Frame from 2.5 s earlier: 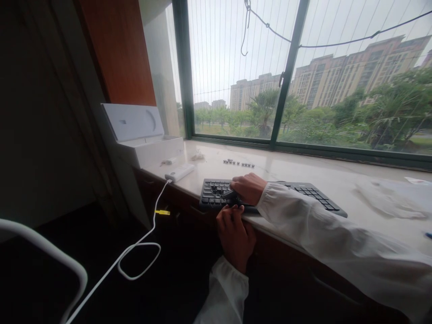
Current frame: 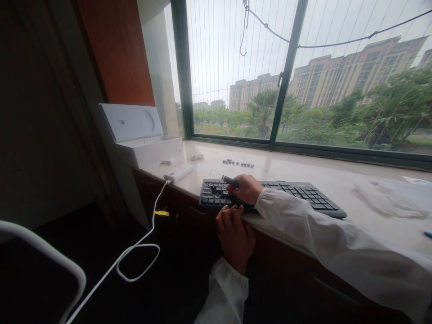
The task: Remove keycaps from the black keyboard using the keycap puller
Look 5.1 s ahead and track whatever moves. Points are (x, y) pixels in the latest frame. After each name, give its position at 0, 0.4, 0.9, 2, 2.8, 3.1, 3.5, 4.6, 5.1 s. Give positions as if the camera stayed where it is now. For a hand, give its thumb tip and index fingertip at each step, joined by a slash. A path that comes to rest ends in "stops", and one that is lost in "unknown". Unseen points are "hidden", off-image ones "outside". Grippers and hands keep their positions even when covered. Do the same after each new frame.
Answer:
black pen-shaped keycap puller and brush: (231, 181) (230, 183) (231, 181) (232, 182) (230, 185) (229, 190) (229, 190) (231, 186) (231, 186)

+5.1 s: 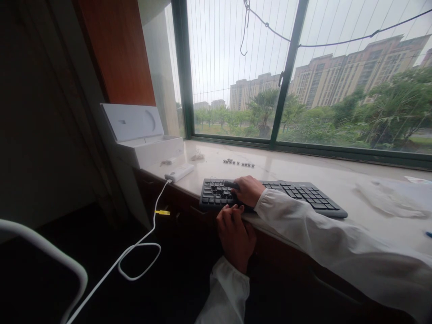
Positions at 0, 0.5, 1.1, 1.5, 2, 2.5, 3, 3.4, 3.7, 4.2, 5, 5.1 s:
black pen-shaped keycap puller and brush: (232, 185) (229, 187) (231, 192) (230, 186) (228, 187) (228, 185) (228, 183) (228, 187) (227, 183) (250, 161) (245, 172) (241, 173)
right hand: (234, 191)/(235, 190) (230, 194)/(232, 195) (234, 192)/(237, 192) (234, 196)/(231, 187) (238, 197)/(232, 185) (235, 192)/(231, 186) (235, 195)/(232, 186) (235, 195)/(233, 185) (233, 188)/(231, 185) (239, 154)/(239, 169) (230, 184)/(231, 183) (233, 170)/(232, 183)

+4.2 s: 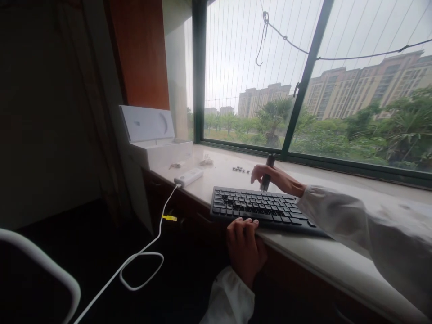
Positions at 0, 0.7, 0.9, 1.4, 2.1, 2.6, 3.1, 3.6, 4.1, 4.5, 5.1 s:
black pen-shaped keycap puller and brush: (267, 172) (261, 183) (256, 184) (264, 176) (267, 184) hidden hidden hidden (264, 189) stops
right hand: (256, 164)/(254, 179) (245, 195)/(244, 194) (248, 180)/(246, 193) (255, 180)/(248, 174) (256, 187)/(253, 187) (258, 181)/(253, 180) (262, 180)/(261, 185) (259, 189)/(259, 188) (251, 177)/(251, 177) (242, 166)/(244, 166) (240, 161)/(244, 162)

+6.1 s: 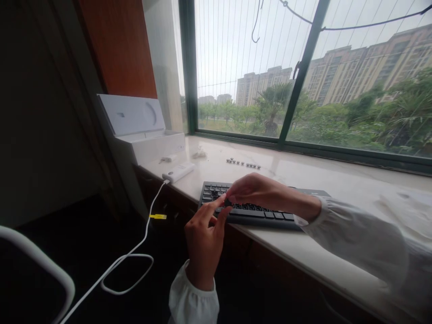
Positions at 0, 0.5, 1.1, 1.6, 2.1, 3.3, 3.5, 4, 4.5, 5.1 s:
small black keycap: (227, 202) (222, 198) (213, 195) (221, 195) (224, 197) (223, 196) (223, 196) (222, 196) stops
left hand: (229, 208)/(226, 197) (222, 202)/(218, 196) (214, 198)/(209, 194) (221, 197)/(220, 193) (221, 197)/(223, 196) (217, 199)/(216, 204) (216, 198)/(215, 203) (219, 199)/(219, 202) (220, 203)/(220, 204) (220, 201)/(218, 207)
right hand: (230, 202)/(224, 202) (231, 187)/(230, 189) (235, 183)/(234, 186) (234, 190)/(232, 192) (231, 196)/(225, 198) (228, 196)/(224, 197) (227, 197)/(224, 197) (228, 198)/(225, 202) (226, 201)/(227, 203) (227, 202)/(227, 204)

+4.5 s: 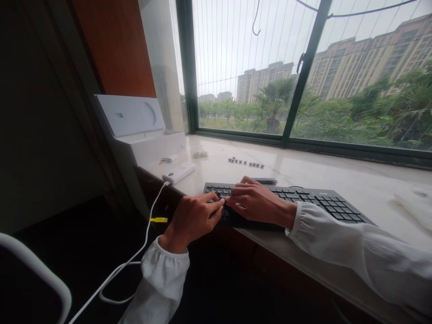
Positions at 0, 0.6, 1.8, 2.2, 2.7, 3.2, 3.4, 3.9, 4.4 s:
left hand: (222, 206)/(223, 206) (222, 204)/(221, 210) (220, 204)/(225, 202) (220, 205)/(226, 198) (219, 205)/(225, 200) (219, 205)/(222, 208) (219, 206)/(222, 209) (218, 204)/(225, 200) (216, 203)/(225, 194)
right hand: (229, 204)/(230, 206) (230, 205)/(230, 207) (229, 200)/(227, 202) (228, 200)/(225, 200) (227, 200)/(225, 201) (227, 202)/(227, 204) (229, 201)/(226, 204) (229, 198)/(228, 202) (238, 200)/(224, 206)

